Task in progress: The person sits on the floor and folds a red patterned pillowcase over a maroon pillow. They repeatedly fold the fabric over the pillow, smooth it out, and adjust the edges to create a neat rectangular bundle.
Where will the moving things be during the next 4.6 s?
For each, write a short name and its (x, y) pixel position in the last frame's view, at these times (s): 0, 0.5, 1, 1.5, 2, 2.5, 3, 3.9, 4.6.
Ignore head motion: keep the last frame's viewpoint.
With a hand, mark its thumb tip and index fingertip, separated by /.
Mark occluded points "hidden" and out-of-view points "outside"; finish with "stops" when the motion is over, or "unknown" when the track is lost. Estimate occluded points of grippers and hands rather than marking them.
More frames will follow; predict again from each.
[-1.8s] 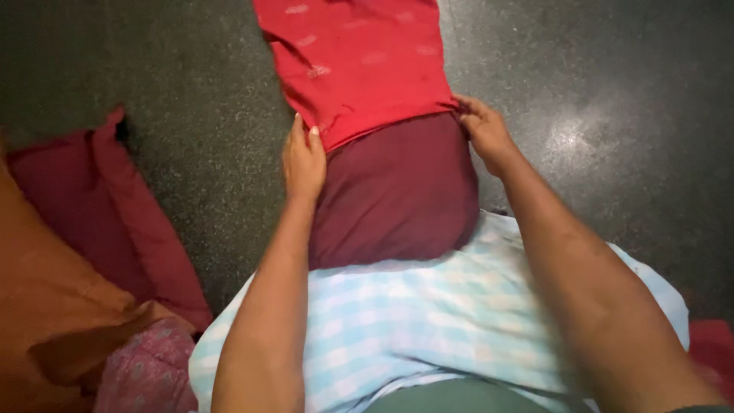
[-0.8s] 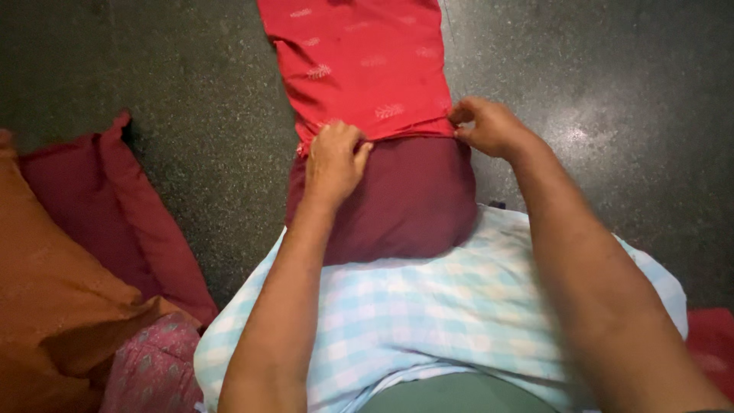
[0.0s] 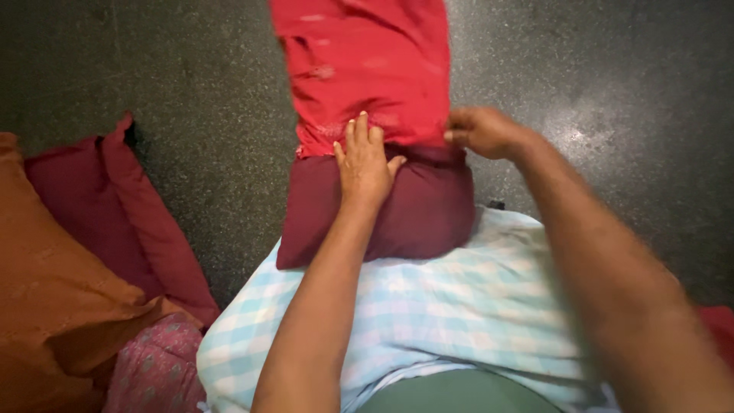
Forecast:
red patterned pillowcase: (367, 69) (385, 66) (371, 66) (353, 73) (345, 80) (343, 81) (357, 85) (359, 87) (364, 86)
maroon pillow: (388, 201) (388, 203) (383, 201) (378, 206) (382, 212) (383, 213) (388, 221) (389, 227) (393, 230)
left hand: (403, 159)/(376, 129) (394, 156)/(379, 138) (303, 134)/(305, 132) (295, 177)/(299, 168) (304, 191)/(301, 180) (321, 181)/(318, 170) (328, 198)/(331, 187) (371, 143)/(368, 114) (369, 127)/(345, 100)
right hand: (448, 138)/(445, 135) (446, 133)/(447, 150) (433, 127)/(429, 131) (433, 120)/(430, 133) (446, 136)/(443, 128) (448, 136)/(446, 126) (456, 163)/(449, 156) (410, 121)/(411, 103) (402, 108)/(407, 80)

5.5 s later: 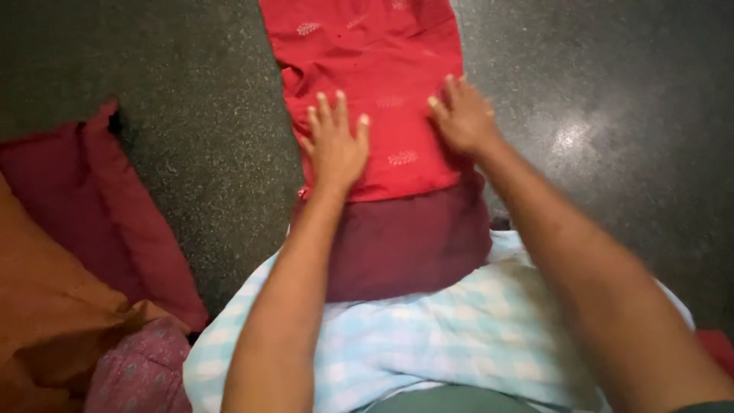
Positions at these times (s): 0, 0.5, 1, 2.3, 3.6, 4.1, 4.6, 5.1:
red patterned pillowcase: (373, 92) (374, 66) (381, 64) (385, 67) (384, 73) (380, 73) (389, 76) (394, 76)
maroon pillow: (398, 237) (401, 216) (406, 217) (404, 220) (407, 221) (407, 220) (414, 223) (414, 224)
left hand: (364, 118)/(336, 92) (370, 142)/(340, 116) (372, 149)/(341, 122) (379, 153)/(349, 124) (378, 157)/(348, 129) (423, 174)/(401, 137) (439, 175)/(433, 177) (418, 189)/(408, 188)
right hand: (429, 103)/(452, 77) (441, 129)/(466, 105) (439, 129)/(467, 101) (449, 142)/(471, 112) (450, 143)/(467, 124) (476, 173)/(473, 156) (480, 165)/(474, 157) (480, 186)/(474, 179)

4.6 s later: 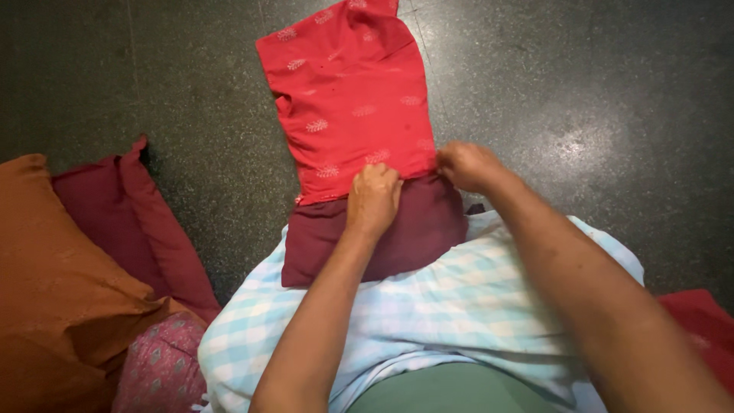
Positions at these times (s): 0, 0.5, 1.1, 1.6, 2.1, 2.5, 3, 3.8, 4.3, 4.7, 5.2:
red patterned pillowcase: (352, 101) (359, 100) (351, 101) (350, 102) (349, 98) (353, 97) (429, 73) (352, 96) (348, 92) (361, 90) (364, 99)
maroon pillow: (384, 227) (387, 229) (379, 228) (379, 229) (377, 228) (380, 225) (459, 202) (353, 203) (361, 201) (401, 203) (407, 208)
left hand: (400, 182)/(394, 184) (384, 196)/(375, 195) (338, 174)/(314, 149) (328, 173)/(294, 160) (343, 161)/(313, 143) (341, 155)/(307, 143) (400, 135)/(388, 126) (316, 163)/(290, 152) (314, 162)/(296, 163) (339, 169)/(327, 181) (334, 185)/(328, 185)
right hand: (442, 172)/(438, 166) (446, 192)/(442, 186) (421, 142)/(428, 139) (404, 146)/(410, 142) (401, 148)/(399, 142) (400, 141)/(400, 131) (455, 98)/(457, 74) (386, 130)/(389, 117) (391, 127)/(395, 122) (429, 130)/(435, 123) (449, 129)/(456, 119)

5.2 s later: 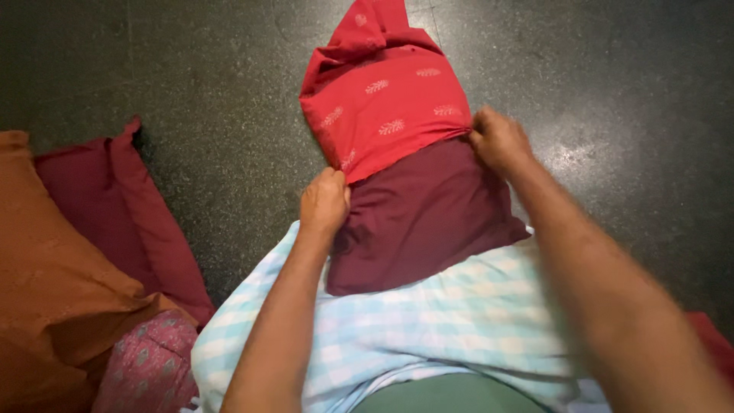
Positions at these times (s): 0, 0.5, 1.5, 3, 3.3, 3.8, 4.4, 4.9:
red patterned pillowcase: (384, 98) (388, 97) (388, 123) (385, 149) (387, 147) (373, 136) (360, 134) (371, 135)
maroon pillow: (421, 212) (423, 211) (420, 234) (404, 282) (409, 285) (407, 287) (402, 288) (408, 297)
left hand: (347, 185)/(341, 184) (362, 170)/(361, 161) (355, 185)/(341, 201) (341, 203)/(329, 204) (354, 143)/(356, 131) (294, 97)/(264, 71) (321, 135)/(300, 122) (326, 142)/(300, 122)
right hand: (469, 134)/(476, 124) (460, 132)/(461, 125) (456, 140)/(460, 149) (442, 189)/(451, 193) (444, 189)/(445, 195) (446, 194)/(454, 201) (445, 125)/(457, 142) (432, 88)/(435, 92)

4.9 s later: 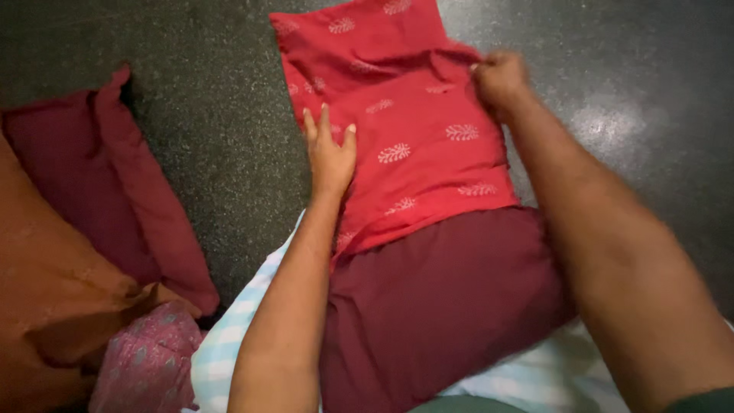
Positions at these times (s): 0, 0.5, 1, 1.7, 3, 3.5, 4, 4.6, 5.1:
red patterned pillowcase: (401, 120) (416, 124) (424, 124) (411, 115) (383, 96) (379, 104) (373, 107) (369, 92) (370, 93)
maroon pillow: (436, 298) (447, 307) (454, 308) (451, 304) (435, 277) (426, 288) (430, 278) (436, 269) (426, 271)
left hand: (354, 127)/(325, 103) (343, 118)/(328, 106) (332, 100)/(318, 89) (296, 94)/(287, 82) (409, 182)/(399, 164) (374, 184)/(369, 181) (371, 173)/(363, 178) (367, 168)/(368, 161) (359, 170)/(360, 145)
right hand: (473, 68)/(475, 72) (466, 28)/(464, 22) (461, 25)/(460, 35) (469, 32)/(472, 31) (437, 163)/(435, 155) (414, 179)/(415, 171) (437, 189)/(430, 159) (427, 162)/(429, 152) (417, 142)/(417, 135)

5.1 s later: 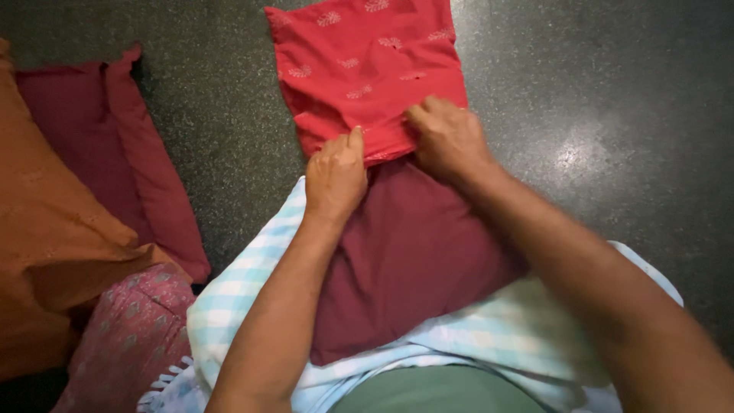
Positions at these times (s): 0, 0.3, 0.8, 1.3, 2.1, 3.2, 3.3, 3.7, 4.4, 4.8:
red patterned pillowcase: (369, 75) (370, 86) (380, 87) (389, 92) (382, 86) (396, 51) (395, 53) (401, 61) (391, 68) (404, 73)
maroon pillow: (411, 250) (424, 250) (420, 256) (419, 256) (413, 250) (422, 204) (423, 207) (420, 216) (419, 216) (424, 222)
left hand: (353, 149)/(356, 124) (370, 155)/(377, 127) (334, 186)/(333, 190) (350, 191)/(352, 187) (361, 142)/(313, 131) (396, 140)/(389, 133) (394, 138)/(386, 135) (390, 158)/(382, 150) (371, 169)/(355, 163) (404, 170)/(393, 167)
right hand: (411, 126)/(411, 119) (476, 134)/(472, 127) (463, 159)/(455, 153) (497, 173)/(477, 158) (473, 118)/(471, 125) (447, 132)/(448, 115) (443, 138)/(445, 120) (445, 146)/(446, 138) (478, 146)/(472, 140) (485, 158)/(480, 155)

